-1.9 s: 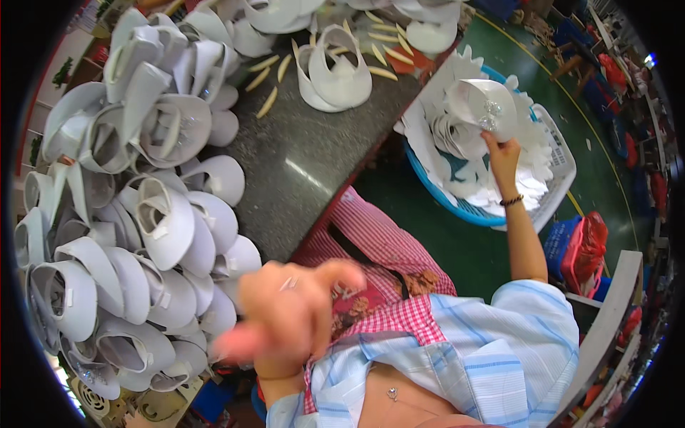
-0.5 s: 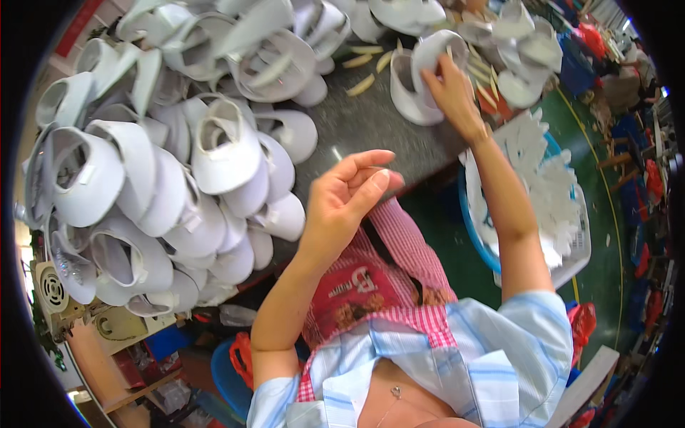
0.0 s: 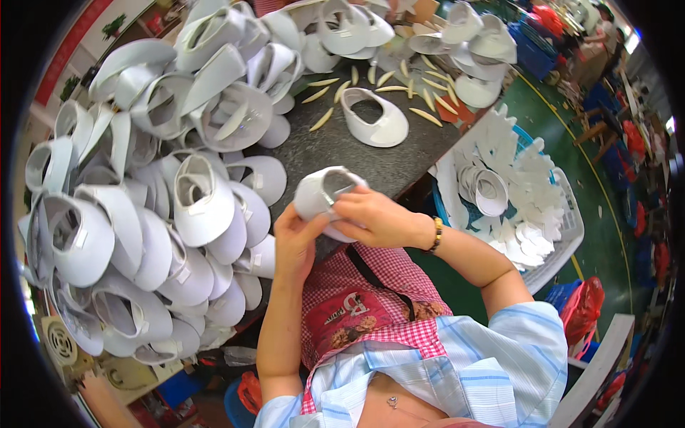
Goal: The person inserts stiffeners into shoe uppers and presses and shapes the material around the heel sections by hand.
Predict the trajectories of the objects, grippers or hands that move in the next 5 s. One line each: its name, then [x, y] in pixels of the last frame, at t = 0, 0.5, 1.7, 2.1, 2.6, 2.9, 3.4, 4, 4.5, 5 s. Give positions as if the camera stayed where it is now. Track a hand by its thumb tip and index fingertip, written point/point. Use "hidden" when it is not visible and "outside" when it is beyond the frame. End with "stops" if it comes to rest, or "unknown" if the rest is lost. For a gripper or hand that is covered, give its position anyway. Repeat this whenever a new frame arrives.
white shoe upper: [326, 196] [354, 200] [314, 222] [290, 217] [289, 221] [298, 213] [347, 228] [332, 213] [336, 204] [321, 194]
left hand: [318, 212]/[319, 192] [332, 229]/[320, 216] [307, 235]/[294, 219] [280, 231]/[273, 222] [289, 243]/[274, 196] [289, 244]/[281, 194] [340, 266]/[335, 239] [308, 250]/[301, 217] [309, 237]/[298, 202] [321, 215]/[314, 191]
right hand: [341, 228]/[342, 221] [349, 240]/[336, 237] [322, 252]/[308, 246] [317, 225]/[320, 221] [319, 204]/[319, 197] [332, 236]/[316, 213] [340, 217]/[335, 226] [442, 201]/[445, 193] [437, 222]/[444, 213] [455, 207]/[450, 203]

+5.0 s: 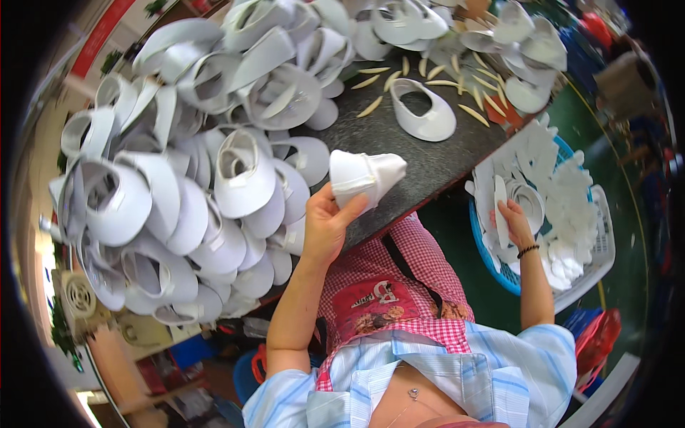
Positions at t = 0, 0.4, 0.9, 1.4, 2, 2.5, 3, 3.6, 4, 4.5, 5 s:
white shoe upper: [364, 177] [332, 161] [329, 148] [311, 165] [315, 152] [339, 169] [343, 192] [338, 202] [355, 194] [378, 243] [386, 287]
white flat heel stiffener: [501, 211] [433, 185] [361, 203] [376, 203] [337, 210] [400, 178] [367, 173] [362, 178] [360, 185] [391, 247] [391, 292]
left hand: [362, 199]/[358, 175] [350, 177]/[333, 148] [335, 169]/[333, 142] [339, 194]/[306, 154] [311, 181]/[316, 143] [349, 189]/[352, 161] [374, 216]/[378, 179] [364, 245]/[375, 187] [366, 221]/[368, 197] [387, 284]/[395, 263] [376, 307]/[391, 301]
right hand: [495, 210]/[490, 205] [440, 187]/[426, 171] [372, 223]/[378, 197] [399, 194]/[401, 195] [363, 223]/[351, 199] [408, 178]/[397, 159] [371, 180]/[383, 184] [365, 186]/[383, 186] [391, 160]/[397, 143] [384, 233]/[398, 221] [416, 310]/[415, 291]

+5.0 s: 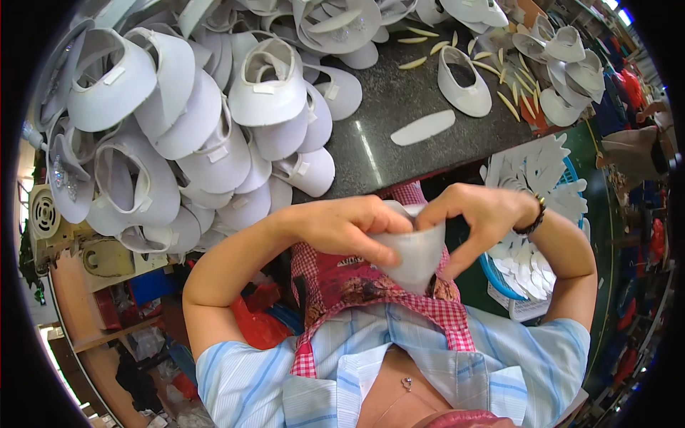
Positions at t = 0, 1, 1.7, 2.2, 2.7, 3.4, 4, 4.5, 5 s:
white shoe upper: [411, 246] [404, 211] [383, 196] [398, 139] [382, 138] [388, 155] [398, 159] [387, 153] [383, 133]
left hand: [398, 266]/[410, 262] [397, 228]/[404, 220] [357, 199]/[353, 190] [337, 122]/[314, 71] [386, 177]/[378, 146] [370, 180]/[376, 145] [372, 163]/[386, 157] [347, 135]/[358, 122] [373, 140]/[368, 116]
right hand: [441, 277]/[438, 257] [421, 225]/[419, 209] [414, 196]/[387, 190] [413, 131]/[392, 107] [402, 144]/[397, 118] [423, 157]/[414, 148] [424, 178]/[427, 182] [408, 189]/[405, 160] [398, 140]/[395, 125]

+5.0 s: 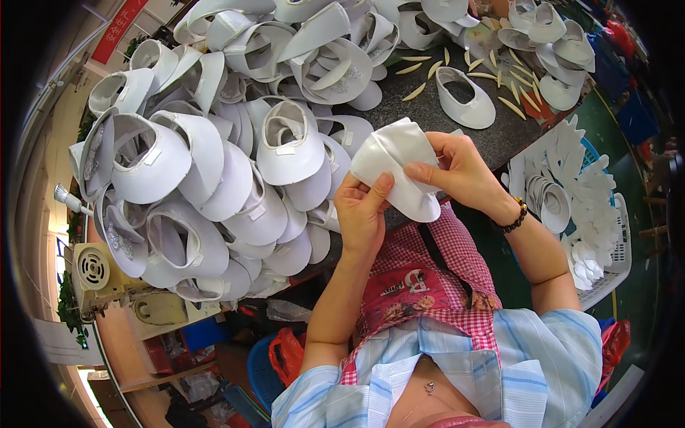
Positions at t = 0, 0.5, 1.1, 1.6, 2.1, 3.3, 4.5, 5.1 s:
white shoe upper: [396, 168] [372, 133] [417, 200] [419, 207] [385, 171] [384, 182] [390, 187] [397, 193]
thin yellow strip: [408, 68] [408, 68] [408, 68] [408, 68] [408, 68] hidden [387, 199] [396, 202]
left hand: [388, 176]/[380, 154] [395, 180]/[378, 151] [412, 211]/[410, 184] [418, 220]/[418, 196] [384, 212]/[392, 201] [391, 221]/[394, 215] [398, 233]/[401, 212] [407, 239]/[401, 211]
right hand: [408, 172]/[405, 158] [453, 133]/[450, 118] [429, 197]/[418, 171] [430, 203]/[439, 197] [424, 86]/[422, 83] [420, 74]/[411, 69] [419, 196]/[409, 193] [425, 202]/[413, 191]

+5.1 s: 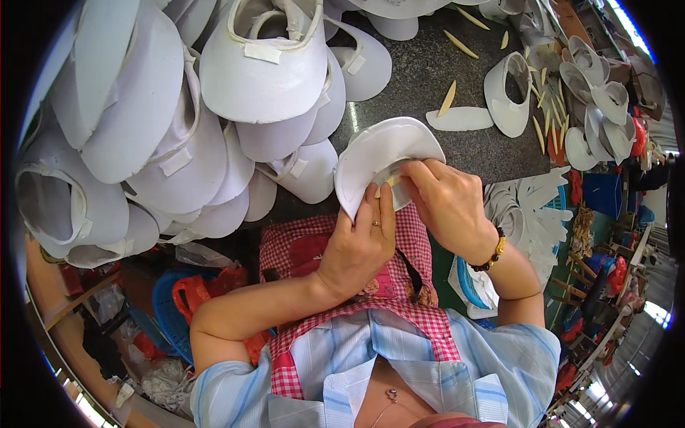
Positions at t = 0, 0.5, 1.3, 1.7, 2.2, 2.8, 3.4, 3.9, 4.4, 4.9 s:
white shoe upper: [387, 163] [387, 157] [387, 167] [388, 163] [400, 161] [430, 147] [379, 116] [406, 130] [415, 152] [420, 176]
thin yellow strip: [390, 183] [386, 174] [368, 187] [381, 181] [397, 174] hidden hidden hidden hidden hidden
left hand: [377, 224]/[384, 188] [379, 219]/[382, 181] [376, 229]/[375, 207] [380, 227]/[379, 204] [390, 213]/[387, 187] [428, 213]/[445, 189] [372, 166]/[370, 126] [380, 172]/[376, 125] [374, 192]/[390, 137] [365, 224]/[383, 167]
right hand: [418, 191]/[412, 173] [412, 180]/[414, 170] [401, 201]/[389, 175] [400, 201]/[387, 174] [429, 205]/[421, 181] [491, 169]/[489, 143] [409, 161]/[410, 140] [403, 187]/[424, 163] [414, 204]/[427, 198] [414, 251]/[434, 240]

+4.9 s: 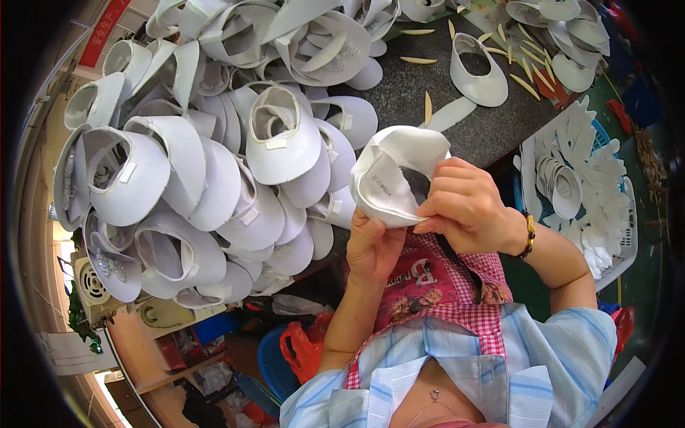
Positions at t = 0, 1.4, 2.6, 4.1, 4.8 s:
white shoe upper: [398, 175] [412, 186] [419, 199] [397, 163] [404, 173]
left hand: [374, 222]/[378, 182] [415, 216]/[412, 191] [404, 214]/[406, 200] [408, 198]/[410, 156] [397, 190]/[405, 157]
right hand: [420, 230]/[431, 215] [423, 198]/[428, 198] [439, 217]/[459, 214] [407, 144]/[420, 157] [423, 171]/[435, 177]

